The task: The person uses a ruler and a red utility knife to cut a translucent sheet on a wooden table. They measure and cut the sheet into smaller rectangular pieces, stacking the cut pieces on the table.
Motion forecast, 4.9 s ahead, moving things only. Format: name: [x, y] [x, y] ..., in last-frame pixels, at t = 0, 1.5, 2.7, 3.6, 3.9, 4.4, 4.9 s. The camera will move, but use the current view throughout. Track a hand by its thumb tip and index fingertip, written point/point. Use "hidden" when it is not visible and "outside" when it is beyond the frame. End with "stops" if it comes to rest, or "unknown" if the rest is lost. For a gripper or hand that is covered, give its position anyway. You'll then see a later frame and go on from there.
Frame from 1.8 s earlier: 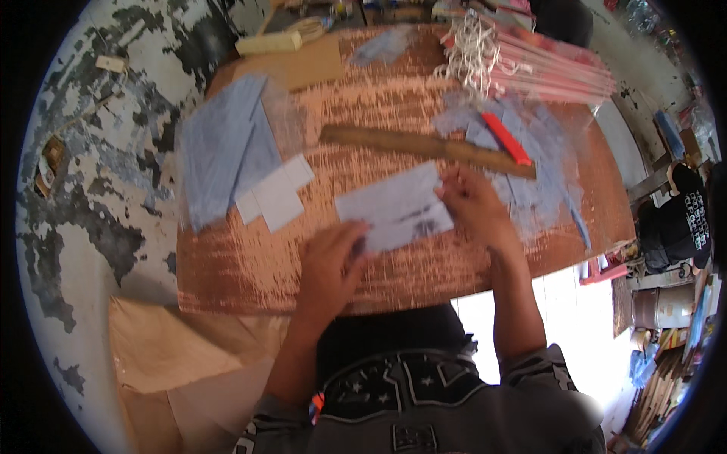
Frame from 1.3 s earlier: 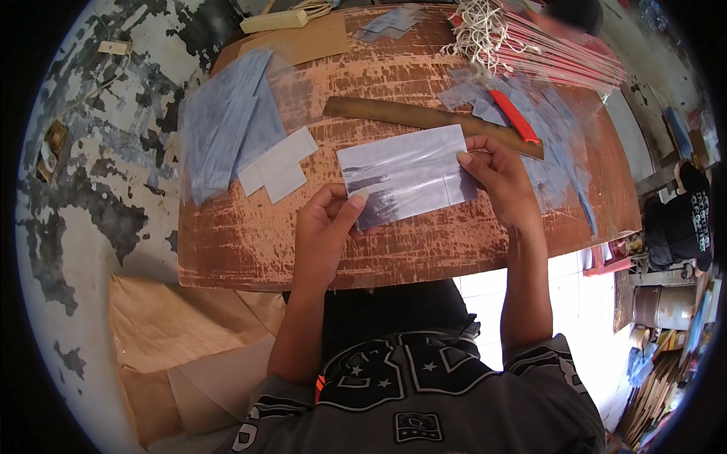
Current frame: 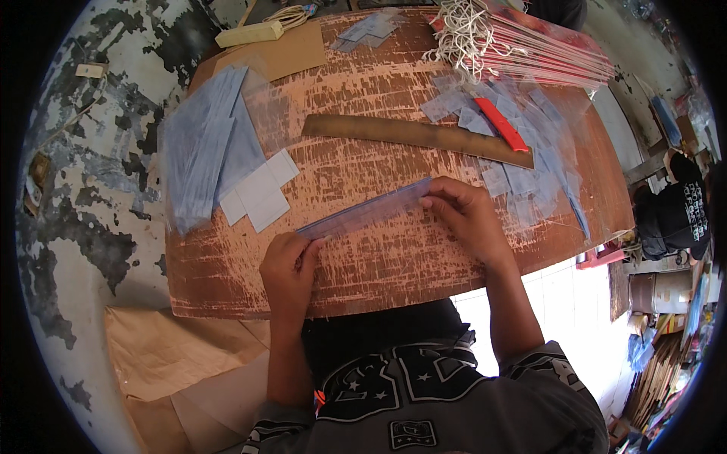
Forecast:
stack of translucent rectangular plastic sheets: [366, 212] [347, 216] [334, 214] [339, 215] [342, 221] [359, 251] [347, 263]
left hand: [319, 243]/[308, 246] [306, 248]/[312, 258] [290, 248]/[300, 261] [301, 252]/[307, 262] [312, 264]/[321, 271] [322, 271]/[337, 275] [329, 234]/[337, 239]
right hand: [425, 202]/[420, 196] [394, 187]/[396, 187] [380, 179]/[376, 177] [381, 172]/[380, 168] [380, 175]/[378, 170] [380, 198]/[375, 194] [368, 211]/[360, 206]

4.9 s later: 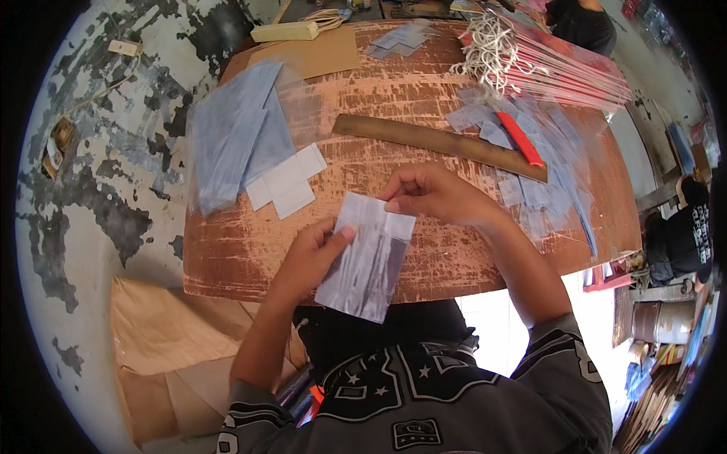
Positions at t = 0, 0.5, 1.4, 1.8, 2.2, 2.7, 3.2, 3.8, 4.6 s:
stack of translucent rectangular plastic sheets: [365, 257] [359, 232] [364, 225] [368, 223] [366, 228] [387, 190] [376, 206] [374, 208] [371, 201]
left hand: [350, 227]/[356, 234] [372, 180]/[363, 192] [384, 173]/[366, 187] [385, 172]/[366, 187] [383, 171]/[367, 188] [341, 199]/[344, 199] [324, 221]/[320, 212] [318, 228]/[314, 218] [318, 221]/[314, 219]
right hand: [389, 208]/[382, 203] [394, 198]/[392, 192] [399, 199]/[400, 195] [408, 200]/[404, 191] [403, 198]/[395, 194] [441, 173]/[432, 164] [430, 206]/[432, 195] [427, 222]/[436, 195] [436, 218]/[434, 190]

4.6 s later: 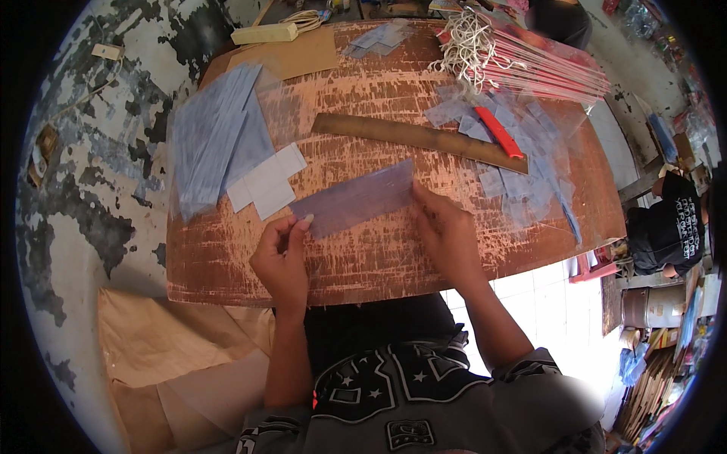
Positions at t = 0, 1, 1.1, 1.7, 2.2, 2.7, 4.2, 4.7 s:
stack of translucent rectangular plastic sheets: [353, 199] [362, 219] [361, 218] [359, 215] [362, 225] [361, 227] [358, 218] [367, 222]
left hand: [301, 220]/[297, 218] [310, 224]/[307, 225] [308, 224]/[305, 224] [301, 237]/[296, 235] [304, 253]/[299, 246] [306, 252]/[301, 249] [309, 248]/[303, 249] [322, 246]/[317, 250]
right hand: [419, 213]/[416, 186] [416, 238]/[412, 201] [417, 237]/[413, 202] [420, 213]/[419, 199] [423, 226]/[425, 206] [427, 223]/[425, 207] [427, 216]/[427, 205] [423, 213]/[421, 212]

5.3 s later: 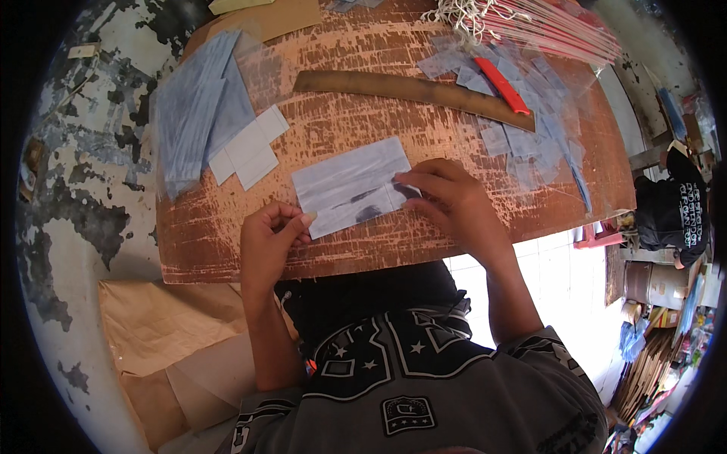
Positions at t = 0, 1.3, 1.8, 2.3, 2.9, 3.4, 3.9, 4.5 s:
left hand: [310, 215]/[304, 218] [365, 234]/[366, 213] [358, 230]/[364, 214] [367, 229]/[365, 218] [377, 223]/[362, 219] [374, 218]/[369, 200] [372, 219]/[374, 190] [369, 217]/[372, 190]
right hand: [411, 202]/[406, 181] [413, 212]/[402, 192] [421, 204]/[413, 180] [498, 90]/[506, 75] [495, 89]/[506, 84] stops

